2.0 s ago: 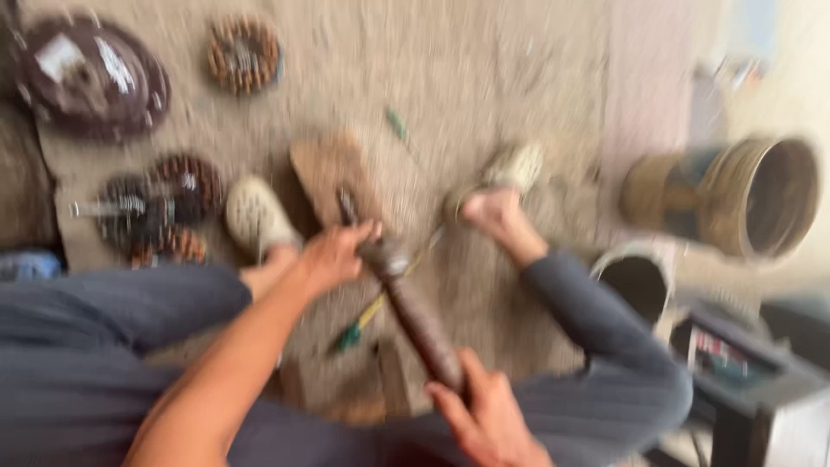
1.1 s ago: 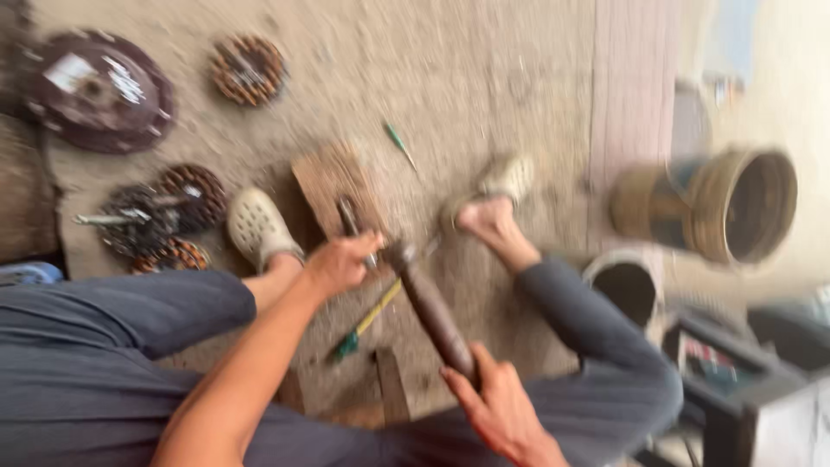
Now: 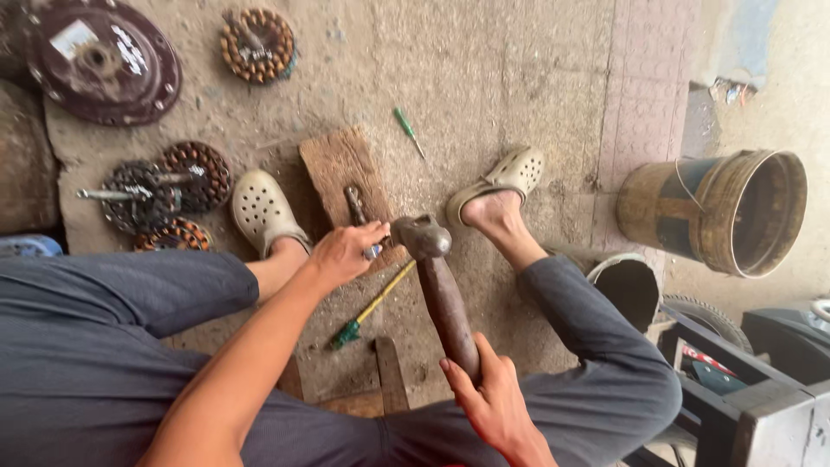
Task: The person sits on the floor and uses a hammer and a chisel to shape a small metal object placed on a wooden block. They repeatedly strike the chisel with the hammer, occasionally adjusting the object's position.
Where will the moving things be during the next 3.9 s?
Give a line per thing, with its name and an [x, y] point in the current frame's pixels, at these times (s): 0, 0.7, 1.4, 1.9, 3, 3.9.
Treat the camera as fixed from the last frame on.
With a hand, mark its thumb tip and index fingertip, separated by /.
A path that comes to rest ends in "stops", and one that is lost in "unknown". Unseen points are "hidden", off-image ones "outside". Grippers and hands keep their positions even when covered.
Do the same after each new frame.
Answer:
ball-peen hammer with wooden handle: [444, 301] [480, 319] [480, 317] [480, 307] [472, 307] [433, 320]
blue-handled chisel: [375, 249] [369, 237] [354, 232] [348, 210] [380, 241] [381, 241]
left hand: [364, 252]/[385, 225] [372, 245]/[373, 232] [361, 230]/[358, 224] [356, 209]/[349, 202] [389, 230]/[388, 214] [381, 242]/[377, 215]
right hand: [444, 360]/[458, 366] [470, 361]/[470, 369] [471, 350]/[469, 359] [468, 337]/[470, 349] [461, 347]/[464, 348] [431, 372]/[445, 354]

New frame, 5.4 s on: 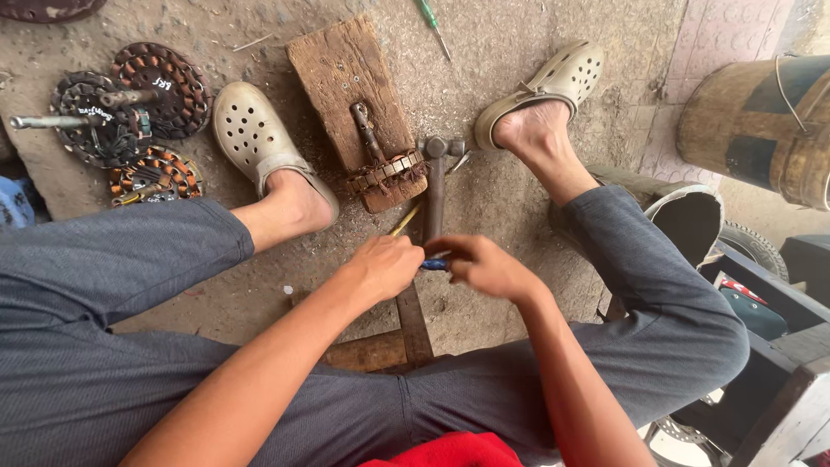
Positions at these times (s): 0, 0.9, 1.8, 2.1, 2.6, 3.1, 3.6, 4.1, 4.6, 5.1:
ball-peen hammer with wooden handle: [436, 195] [436, 195] [436, 195] [436, 195] [454, 176] [473, 260] [468, 270] [465, 193] [455, 170] [455, 213]
blue-handled chisel: [429, 263] [398, 182] [386, 181] [395, 196] [389, 191] [389, 177] [387, 191] [381, 153] [367, 110] [432, 279]
left hand: [397, 270]/[398, 276] [346, 181]/[342, 168] [375, 201]/[380, 150] [383, 196]/[406, 166] [376, 190]/[402, 163] [381, 181]/[401, 149] [372, 179]/[409, 158] [385, 170]/[397, 155] [381, 123]/[357, 123] [423, 289]/[406, 273]
right hand: [449, 267]/[429, 248] [414, 210]/[413, 187] [400, 187]/[398, 185] [425, 209]/[438, 169] [458, 218]/[476, 202] [475, 312]/[482, 298] [477, 324]/[488, 311] [460, 214]/[470, 224] [453, 213]/[469, 201] [445, 291]/[451, 284]

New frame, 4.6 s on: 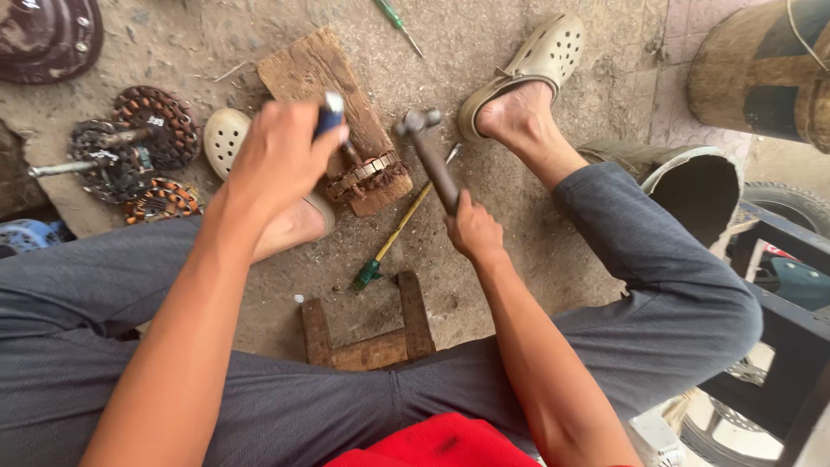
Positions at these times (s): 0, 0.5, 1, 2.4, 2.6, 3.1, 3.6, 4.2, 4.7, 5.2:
ball-peen hammer with wooden handle: [438, 171] [415, 224] stops
blue-handled chisel: [332, 123] [418, 279] [493, 296] [388, 216] [387, 213] [420, 205] [386, 213] [373, 184] [381, 173] [368, 189]
small metal stator with shaft: [363, 173] [363, 173] [359, 171] [366, 177] [364, 174] [355, 183] [356, 181] [351, 185] [357, 191] [342, 166]
left hand: [345, 134]/[325, 137] [411, 290]/[396, 276] [350, 187]/[336, 164] [347, 188]/[357, 154] [343, 185]/[359, 151] [341, 186]/[359, 155] [347, 185]/[362, 150] [351, 184]/[363, 148] [357, 187]/[374, 160] [371, 185]/[357, 187]
right hand: [446, 215]/[463, 201] [428, 289]/[436, 282] [512, 321]/[516, 306] [403, 236]/[401, 233] [404, 232]/[401, 230] [419, 217]/[423, 199] [395, 235]/[393, 215] [377, 185]/[377, 180] [379, 177]/[382, 169] [368, 191]/[373, 184]

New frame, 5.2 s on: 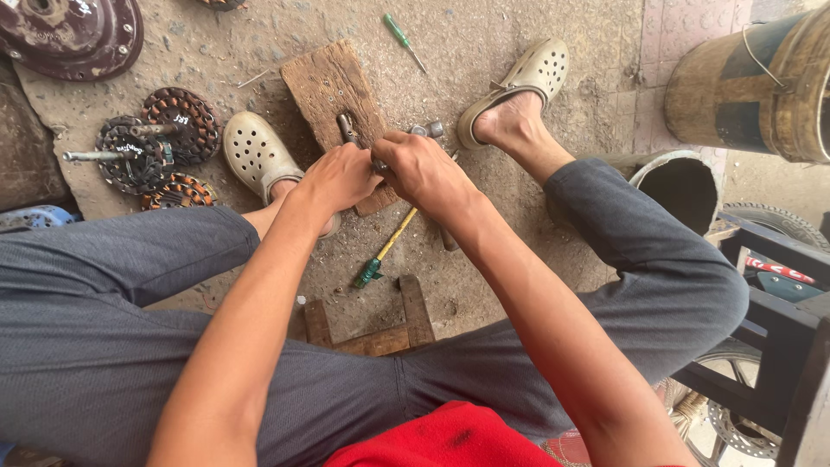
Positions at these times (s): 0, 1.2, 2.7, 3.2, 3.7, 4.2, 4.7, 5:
ball-peen hammer with wooden handle: [434, 143] [513, 157] [528, 210] [484, 260] [478, 255] [447, 250] [491, 256] [520, 226]
blue-handled chisel: [379, 166] [386, 164] [395, 171] [389, 185] [391, 185] [387, 183] [383, 181] [377, 164]
left hand: [379, 172]/[365, 174] [378, 176]/[386, 151] [381, 169]/[386, 155] [387, 193]/[387, 175] [375, 181]/[386, 156] [373, 191]/[384, 169] [372, 187]/[391, 160] [362, 177]/[384, 137]
right hand: [379, 168]/[384, 161] [500, 222]/[498, 236] [514, 265]/[505, 276] [479, 303]/[488, 312] [489, 304]/[493, 308] [471, 302]/[483, 307] [495, 302]/[491, 314] [525, 278]/[508, 285]

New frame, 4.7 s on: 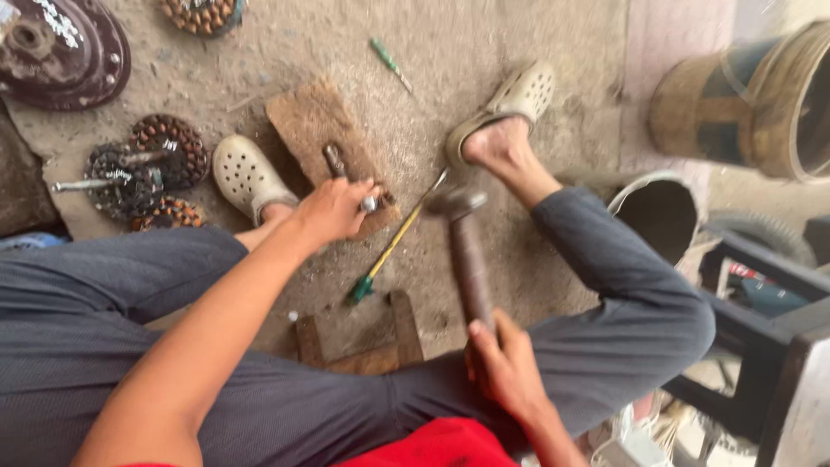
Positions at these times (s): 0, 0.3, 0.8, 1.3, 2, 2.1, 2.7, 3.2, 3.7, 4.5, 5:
ball-peen hammer with wooden handle: [471, 275] [495, 247] [455, 254] [519, 253] [506, 238] [505, 236] [475, 244] [473, 250] [499, 252] [425, 257] [493, 239]
blue-handled chisel: [370, 202] [363, 187] [365, 180] [346, 156] [364, 172] [371, 173] [374, 169] [371, 186] [380, 185] [374, 187] [370, 189]
left hand: [359, 208]/[376, 182] [348, 200]/[369, 161] [377, 197]/[377, 178] [367, 168]/[358, 161] [377, 188]/[356, 186] [380, 190]/[360, 178] [392, 193]/[393, 179] [372, 192]/[382, 175] [375, 204]/[382, 181] [374, 184]/[382, 163] [375, 202]/[379, 180]
right hand: [474, 320]/[472, 331] [498, 298]/[485, 304] [460, 303]/[467, 305] [518, 292]/[504, 298] [506, 278]/[499, 290] [504, 280]/[498, 290] [480, 294]/[474, 299] [483, 307]/[484, 296] [462, 319]/[466, 312] [447, 308]/[460, 294] [488, 320]/[483, 322]

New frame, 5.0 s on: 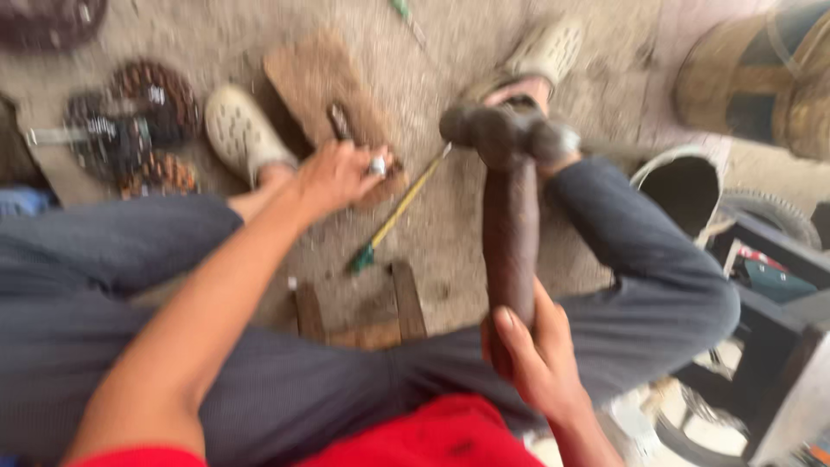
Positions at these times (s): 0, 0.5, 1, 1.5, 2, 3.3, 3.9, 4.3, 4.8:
ball-peen hammer with wooden handle: [510, 233] [475, 250] [598, 283] [587, 256] [582, 251] [494, 240] [573, 211] [533, 203] [439, 159]
blue-handled chisel: [376, 166] [381, 154] [361, 135] [348, 104] [366, 152] [387, 174] [359, 144] [286, 79] [387, 209]
left hand: [380, 181]/[386, 158] [378, 168]/[383, 150] [378, 157]/[359, 153] [366, 114]/[356, 113] [384, 147]/[377, 143] [387, 170]/[376, 140] [371, 153]/[361, 172] [304, 69]/[318, 77] [367, 218]/[357, 221]
right hand: [500, 318]/[493, 318] [472, 313]/[473, 312] [584, 335]/[566, 323] [582, 304]/[559, 300] [575, 297]/[554, 296] [483, 286]/[477, 291] [554, 276]/[532, 267] [526, 237]/[509, 248] [445, 202]/[457, 179]

